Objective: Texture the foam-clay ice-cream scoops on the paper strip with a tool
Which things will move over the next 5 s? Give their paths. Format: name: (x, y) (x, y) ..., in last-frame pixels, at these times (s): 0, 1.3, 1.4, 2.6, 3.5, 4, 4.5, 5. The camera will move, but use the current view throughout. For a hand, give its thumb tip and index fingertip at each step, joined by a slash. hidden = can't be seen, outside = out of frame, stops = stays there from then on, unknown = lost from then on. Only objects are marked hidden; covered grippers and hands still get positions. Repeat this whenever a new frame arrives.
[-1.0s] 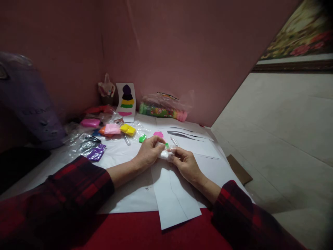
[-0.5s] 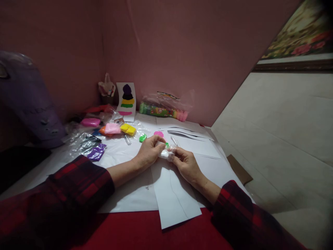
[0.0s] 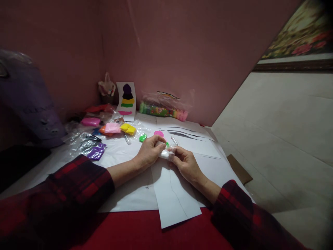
white foam clay in clear plastic packet: (166, 154) (167, 150) (167, 149) (165, 147) (164, 145) stops
small piece of white foam clay: hidden hidden hidden hidden (176, 151) (182, 145) (182, 147) (180, 147)
left hand: (165, 145)/(165, 144) (171, 148)/(168, 143) (172, 149)/(169, 142) (171, 150)/(168, 141) (169, 147)/(165, 140) stops
right hand: (168, 156)/(167, 154) (171, 153)/(172, 156) (172, 152)/(173, 155) (172, 152)/(173, 155) (173, 148)/(174, 150) (181, 146)/(178, 144) (182, 148)/(179, 148) (179, 142)/(176, 145)

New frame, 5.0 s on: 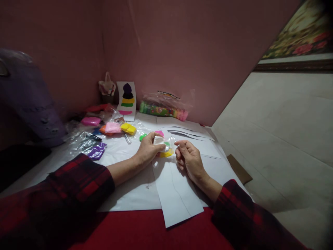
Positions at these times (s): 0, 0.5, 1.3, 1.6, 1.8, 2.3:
right hand: (180, 141)/(176, 145) (180, 142)/(177, 146) (178, 143)/(178, 147) (180, 141)/(176, 149) (177, 143)/(175, 151) (173, 147)/(174, 152)

